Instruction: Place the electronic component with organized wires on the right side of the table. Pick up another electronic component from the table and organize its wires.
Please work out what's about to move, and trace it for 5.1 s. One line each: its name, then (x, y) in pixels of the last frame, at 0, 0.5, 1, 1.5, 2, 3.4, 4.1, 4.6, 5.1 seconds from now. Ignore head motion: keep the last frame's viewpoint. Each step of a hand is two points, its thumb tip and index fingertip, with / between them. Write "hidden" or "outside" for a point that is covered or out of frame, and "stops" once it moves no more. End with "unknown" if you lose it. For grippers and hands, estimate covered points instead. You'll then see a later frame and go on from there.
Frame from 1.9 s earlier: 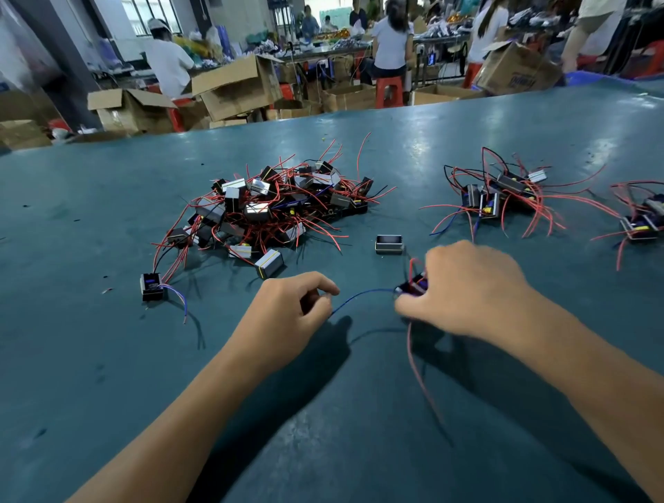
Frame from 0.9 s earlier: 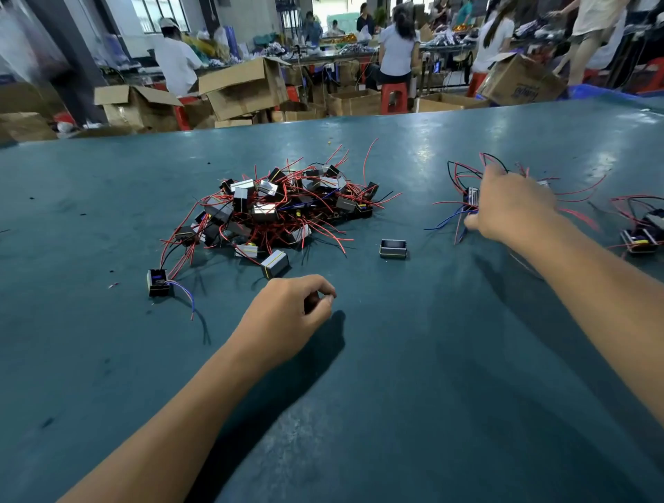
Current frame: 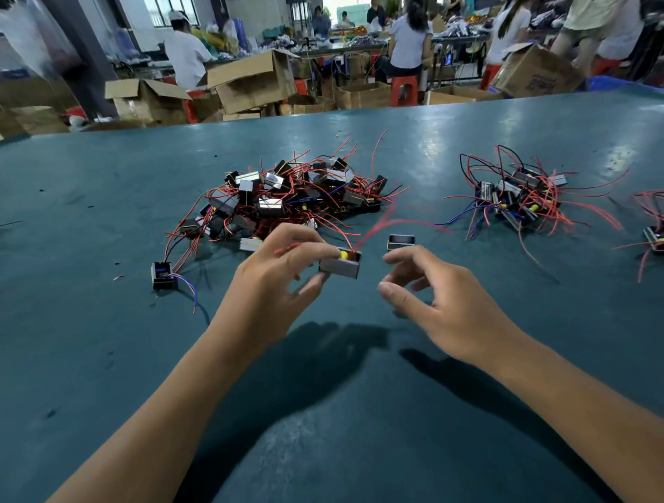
small metal-cased module with red and black wires: (340, 263) (377, 278) (365, 283) (336, 273) (347, 296) (313, 271) (327, 306) stops
left hand: (324, 271)/(334, 251) (347, 298)/(357, 297) (366, 282)/(374, 282) (337, 269)/(347, 283) (353, 297)/(354, 310) (310, 277)/(322, 284) (299, 260)/(295, 269) (236, 199)/(228, 190) (258, 196)/(239, 173)
right hand: (380, 286)/(381, 263) (383, 283)/(380, 271) (369, 295)/(369, 280) (418, 265)/(411, 257) (397, 285)/(388, 281) (384, 305)/(379, 307) (383, 307)/(380, 307) (380, 311)/(378, 313) (378, 311)/(378, 313)

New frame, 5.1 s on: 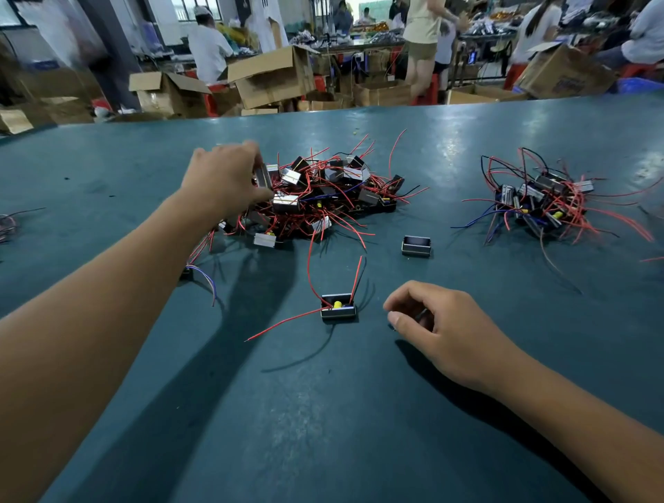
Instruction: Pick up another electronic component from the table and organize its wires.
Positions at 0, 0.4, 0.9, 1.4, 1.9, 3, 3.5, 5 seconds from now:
small metal-cased module with red and black wires: (337, 306) (337, 306) (337, 306) (337, 306) (337, 306) (341, 310) (340, 313) (369, 360)
small metal-cased module with red and black wires: (262, 176) (304, 170) (421, 269) (416, 317) (416, 328) (419, 317) (421, 315) (431, 292)
left hand: (274, 192)/(255, 168) (310, 128)/(307, 183) (415, 236)/(403, 268) (397, 325)/(392, 323) (315, 244)/(317, 252) (340, 302)/(354, 300) (341, 304)/(344, 285) (355, 342)/(365, 347)
right hand: (389, 314)/(390, 316) (399, 295)/(395, 294) (422, 260)/(413, 273) (410, 307)/(419, 316) (535, 176)/(521, 168) (402, 323)/(407, 311) (408, 326)/(406, 277) (381, 325)/(394, 334)

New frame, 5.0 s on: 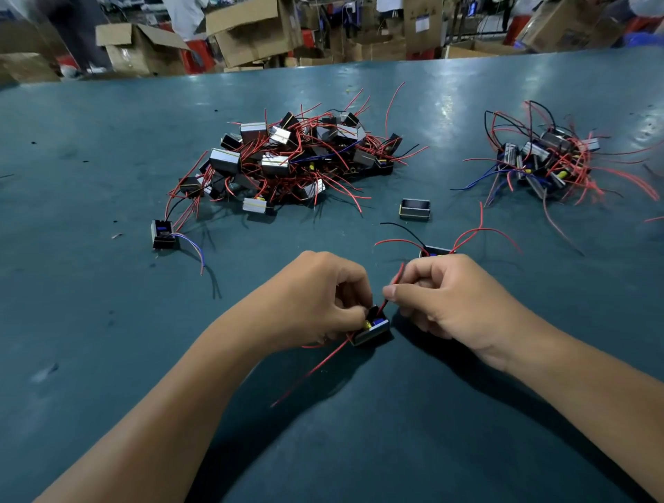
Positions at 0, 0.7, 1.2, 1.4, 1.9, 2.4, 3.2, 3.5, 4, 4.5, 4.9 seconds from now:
small metal-cased module with red and black wires: (369, 327) (349, 302) (351, 294) (347, 297) (332, 288) (329, 283) (325, 286) (326, 287) (327, 278) (327, 270) (334, 276)
small metal-cased module with red and black wires: (437, 253) (437, 253) (437, 253) (437, 253) (441, 257) (435, 274) (415, 277) (414, 274) (415, 272) (409, 287) (410, 310)
left hand: (354, 309)/(365, 313) (350, 281)/(359, 281) (361, 277)/(366, 283) (352, 274)/(359, 278) (337, 261)/(348, 261) (333, 259)/(343, 255) (334, 267)/(331, 264) (345, 246)/(344, 250) (387, 293)/(394, 273) (367, 273)/(361, 271) (369, 277)/(372, 270)
right hand: (381, 291)/(395, 299) (385, 297)/(402, 306) (397, 277)/(406, 289) (439, 223)/(435, 226) (418, 260)/(417, 227) (403, 309)/(401, 204) (422, 277)/(419, 261) (421, 277)/(419, 259) (419, 278)/(422, 260) (412, 293)/(408, 274) (417, 279)/(398, 274)

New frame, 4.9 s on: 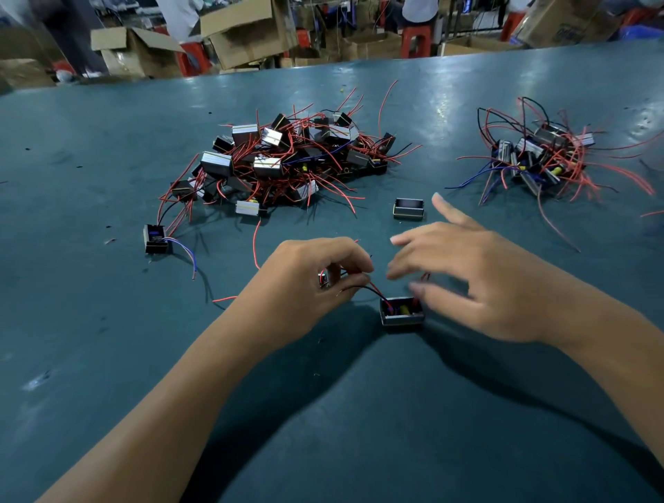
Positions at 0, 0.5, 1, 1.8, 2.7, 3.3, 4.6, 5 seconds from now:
small metal-cased module with red and black wires: (402, 311) (400, 313) (399, 314) hidden (428, 284) (425, 288) hidden (419, 313)
left hand: (361, 279)/(364, 271) (365, 269)/(352, 246) (354, 266)/(354, 255) (357, 257)/(351, 250) (365, 277)/(373, 278) (367, 282)/(371, 288) (365, 264)/(362, 275) (370, 263)/(363, 274)
right hand: (408, 280)/(389, 275) (363, 294)/(363, 283) (381, 285)/(380, 282) (400, 258)/(411, 267) (393, 279)/(371, 261) (384, 284)/(394, 286) (399, 260)/(399, 267) (393, 258)/(390, 264)

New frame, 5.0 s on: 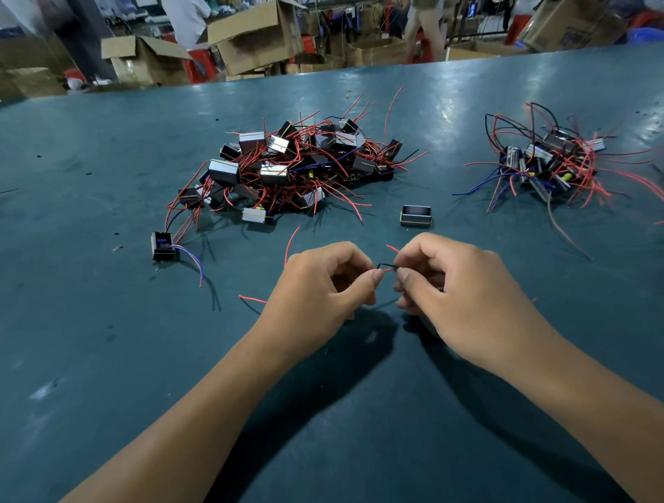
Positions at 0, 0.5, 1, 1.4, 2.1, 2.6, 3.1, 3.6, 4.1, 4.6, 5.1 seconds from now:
small metal-cased module with red and black wires: hidden (348, 313) (351, 313) (352, 316) (350, 313) (349, 314) (340, 318) (347, 323) (352, 319) (350, 326) (353, 336)
left hand: (377, 272)/(371, 283) (385, 274)/(374, 283) (384, 274)/(374, 279) (391, 278)/(370, 277) (374, 270)/(374, 272) (374, 280)/(379, 261) (375, 274)/(370, 277) (380, 278)/(373, 289) (374, 285)/(383, 286) (373, 280)/(391, 270) (379, 282)/(381, 278)
right hand: (401, 267)/(398, 273) (403, 263)/(392, 266) (394, 261)/(387, 264) (391, 264)/(388, 272) (388, 268)/(388, 279) (385, 276)/(388, 288) (384, 288)/(386, 298) (383, 290)/(390, 300) (390, 277)/(393, 287) (390, 283)/(396, 296) (389, 288)/(397, 300)

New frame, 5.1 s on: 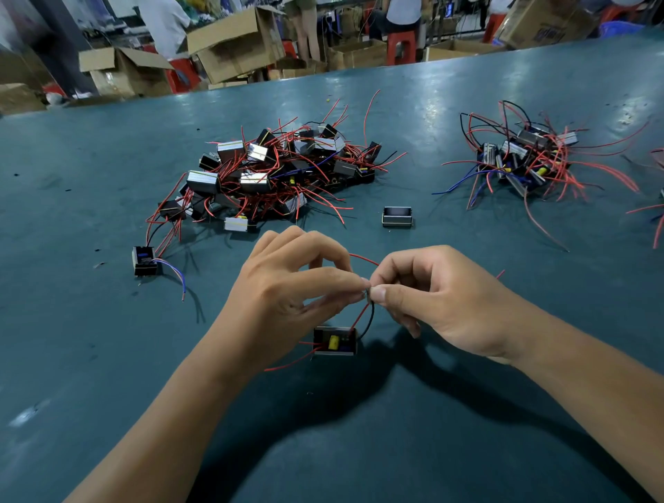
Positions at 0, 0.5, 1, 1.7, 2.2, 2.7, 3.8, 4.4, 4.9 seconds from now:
small metal-cased module with red and black wires: hidden hidden hidden hidden hidden (409, 300) (409, 300) (390, 329) (412, 316)
left hand: (359, 286)/(361, 282) (362, 282)/(353, 286) (361, 277)/(358, 295) (356, 273)/(354, 296) (363, 294)/(353, 304) (360, 293)/(345, 302) (376, 298)/(353, 296) (364, 286)/(347, 291) (344, 268)/(345, 281)
right hand: (369, 292)/(376, 304) (366, 293)/(374, 304) (365, 289)/(373, 297) (360, 289)/(367, 298) (375, 272)/(378, 282) (392, 246)/(385, 246) (392, 257)/(373, 247) (366, 270)/(355, 260) (374, 262)/(372, 268)

